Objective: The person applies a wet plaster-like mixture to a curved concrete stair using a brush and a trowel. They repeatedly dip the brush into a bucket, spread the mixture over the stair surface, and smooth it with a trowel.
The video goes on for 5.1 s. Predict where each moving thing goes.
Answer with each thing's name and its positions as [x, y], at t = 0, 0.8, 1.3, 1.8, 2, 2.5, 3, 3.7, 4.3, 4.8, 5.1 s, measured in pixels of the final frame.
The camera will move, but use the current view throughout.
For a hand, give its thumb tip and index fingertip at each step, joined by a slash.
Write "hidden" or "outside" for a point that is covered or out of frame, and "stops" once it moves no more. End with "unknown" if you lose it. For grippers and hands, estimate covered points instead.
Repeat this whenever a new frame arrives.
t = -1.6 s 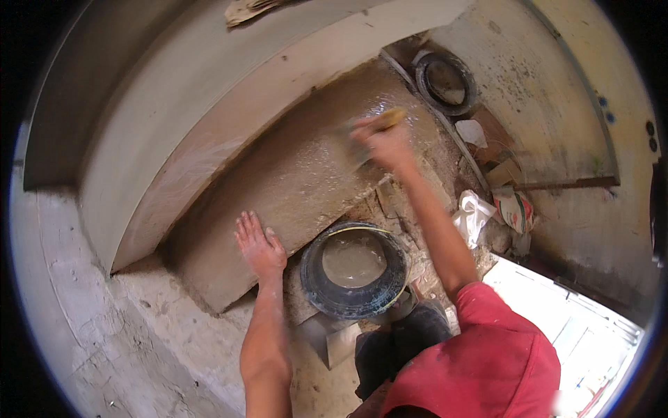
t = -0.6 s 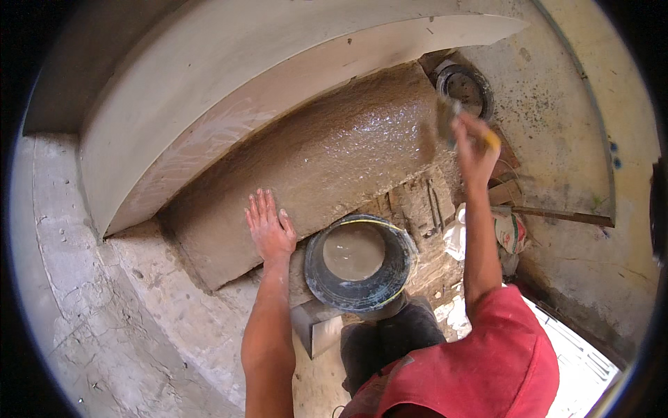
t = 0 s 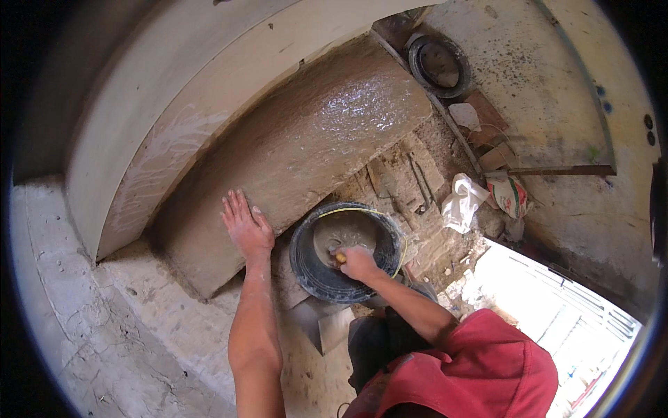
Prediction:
yellow-handled brush: [336, 255] [220, 195] [349, 58] [317, 205] [342, 246] [328, 203] [326, 180] [371, 219] [337, 215] [198, 286] [337, 210]
left hand: [254, 209]/[239, 190] [257, 212]/[245, 191] [259, 213]/[240, 194] [257, 215]/[240, 196] [257, 213]/[239, 195] [257, 212]/[240, 193] [255, 213]/[238, 194] [255, 209]/[239, 191] [255, 210]/[240, 195] [256, 287]/[230, 287] [251, 288]/[228, 285]
right hand: [339, 263]/[335, 252] [236, 202]/[234, 192] [349, 70]/[346, 59] [313, 222]/[310, 205] [350, 260]/[343, 249] [330, 212]/[328, 198] [334, 203]/[324, 181] [370, 231]/[365, 221] [334, 233]/[330, 215] [201, 286]/[201, 277] [328, 225]/[329, 214]

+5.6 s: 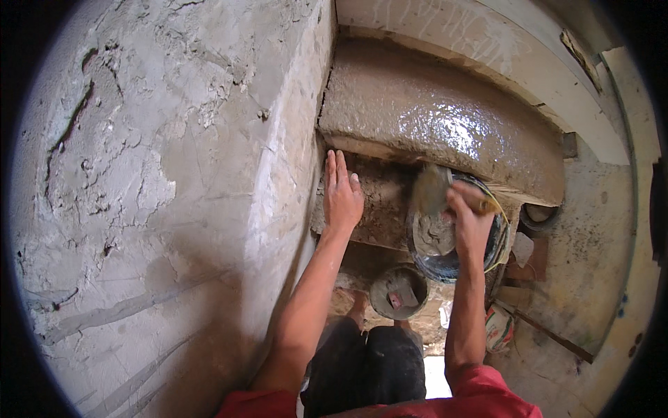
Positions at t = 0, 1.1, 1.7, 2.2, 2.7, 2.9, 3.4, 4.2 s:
yellow-handled brush: [447, 194] [442, 229] [516, 146] [462, 240] [484, 280] [484, 280] [484, 280] hidden
black water bucket with yellow handle: [451, 230] [451, 230] [451, 230] [451, 230] [472, 246] [494, 286] [464, 347] [438, 323]
left hand: [355, 177]/[338, 153] [392, 113]/[380, 88] [393, 113]/[387, 93] [387, 105]/[381, 86] [388, 104]/[380, 79] [372, 195]/[363, 171] [361, 313]/[355, 310] [388, 311]/[396, 314]
right hand: [448, 192]/[449, 183] [438, 235]/[441, 225] [523, 140]/[523, 138] [474, 241]/[480, 237] [492, 244]/[481, 249] [499, 310]/[485, 318] [455, 355]/[451, 362] [436, 336]/[431, 338]

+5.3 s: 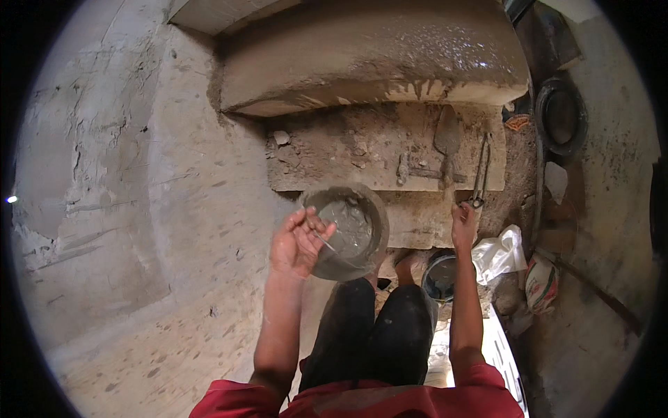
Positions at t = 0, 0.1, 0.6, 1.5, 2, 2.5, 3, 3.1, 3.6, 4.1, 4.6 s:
grey mortar bucket: [342, 231] [318, 203] [309, 139] [318, 139] [318, 139] [318, 139] [321, 139] [325, 140] [331, 144] stops
pink-handled scraper: [382, 243] [382, 243] [382, 243] [320, 142] [279, 171] [290, 161] [283, 151] stops
pointed trowel with wooden handle: [447, 144] [449, 142] [450, 144] [420, 185] [376, 167] [322, 152] [325, 139] [328, 144] [315, 161] [339, 110] [361, 36]
left hand: [298, 213]/[307, 217] [272, 193]/[283, 196] [288, 171]/[291, 168] [301, 143]/[302, 146] [263, 182]/[262, 179] [282, 173]/[280, 172] [291, 146]/[290, 141] [296, 153]/[295, 147] [305, 157]/[304, 151] [299, 164]/[301, 160] [298, 163]/[301, 158]
right hand: [456, 211]/[464, 208] [448, 189]/[460, 188] [464, 174]/[461, 178] [438, 238]/[439, 241] [403, 238]/[415, 224] [369, 196]/[376, 173] [362, 148]/[370, 145] [365, 157]/[373, 154] [347, 185]/[364, 179] [363, 146]/[381, 135] [399, 64]/[409, 47]

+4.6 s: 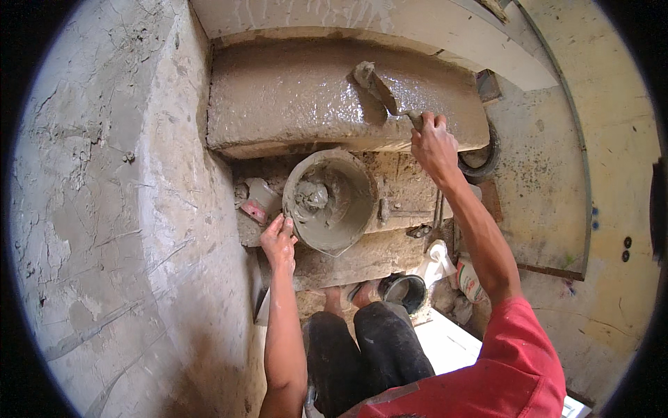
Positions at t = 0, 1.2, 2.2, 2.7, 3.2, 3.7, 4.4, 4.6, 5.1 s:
grey mortar bucket: [330, 201] [331, 199] [345, 195] [343, 197] [344, 195] [343, 196] [344, 197] [324, 199] [326, 198]
pointed trowel with wooden handle: [384, 96] [432, 154] [342, 213] [430, 137] [448, 103] [349, 200] [348, 215] [374, 177] [429, 101]
left hand: [290, 218]/[286, 212] [292, 219]/[285, 212] [316, 212]/[304, 205] [308, 212]/[298, 205] [310, 209]/[299, 202] [313, 214]/[302, 207] [311, 214]/[300, 207] [288, 218]/[279, 212] [287, 216]/[279, 210]
right hand: [417, 130]/[426, 117] [453, 203]/[455, 175] [362, 238]/[363, 242] [437, 177]/[432, 176] [466, 132]/[471, 137] [373, 219]/[382, 219] [369, 238]/[365, 244] [395, 211]/[390, 209] [445, 142]/[451, 131]

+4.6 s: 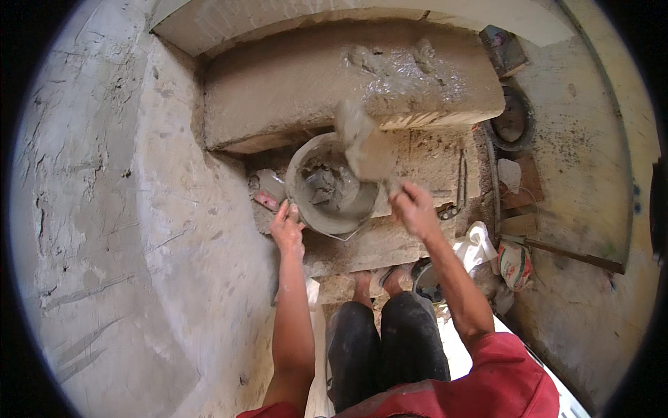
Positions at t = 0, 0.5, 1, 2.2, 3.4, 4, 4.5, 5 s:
pointed trowel with wooden handle: [371, 157] [420, 69] [411, 61] [273, 97] [243, 95] [240, 107] [370, 71] [252, 85]
left hand: [294, 205]/[288, 199] [295, 203]/[290, 198] [298, 203]/[294, 197] [298, 204]/[290, 202] [243, 146]/[252, 147] [254, 145]/[258, 153] [254, 143]/[259, 148] [256, 143]/[262, 146]
right hand: [394, 192]/[393, 190] [444, 111]/[452, 97] [409, 94]/[419, 100] [297, 111]/[315, 105] [262, 97]/[280, 108] [266, 107]/[285, 105] [376, 82]/[382, 101] [264, 89]/[277, 109]

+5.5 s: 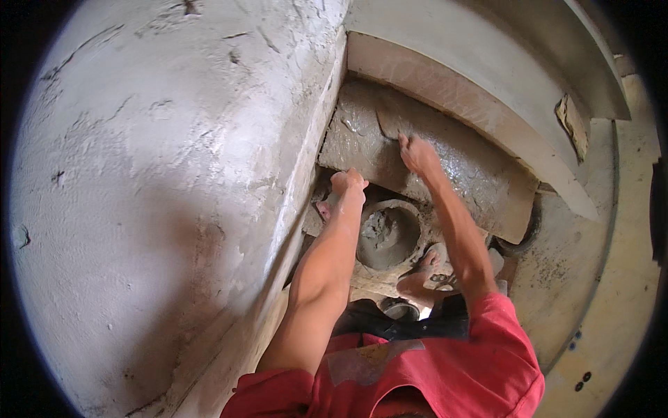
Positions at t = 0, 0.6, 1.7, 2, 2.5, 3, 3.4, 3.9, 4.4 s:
pointed trowel with wooden handle: [386, 123] [402, 131] [438, 165] [361, 121] [328, 153] [432, 159] [360, 112] [342, 124] [334, 141]
left hand: [351, 171]/[351, 174] [352, 169]/[350, 173] [354, 173]/[349, 176] [352, 167]/[352, 174] [337, 207]/[341, 197] [360, 169]/[353, 168] [358, 172]/[357, 170] [364, 170]/[353, 170] [367, 173]/[357, 173]
right hand: [402, 135]/[411, 144] [417, 144]/[425, 156] [439, 179]/[437, 189] [373, 134]/[377, 153] [331, 169]/[339, 182] [432, 168]/[422, 185] [344, 141]/[354, 147] [324, 148]/[339, 151] [340, 150]/[345, 159]

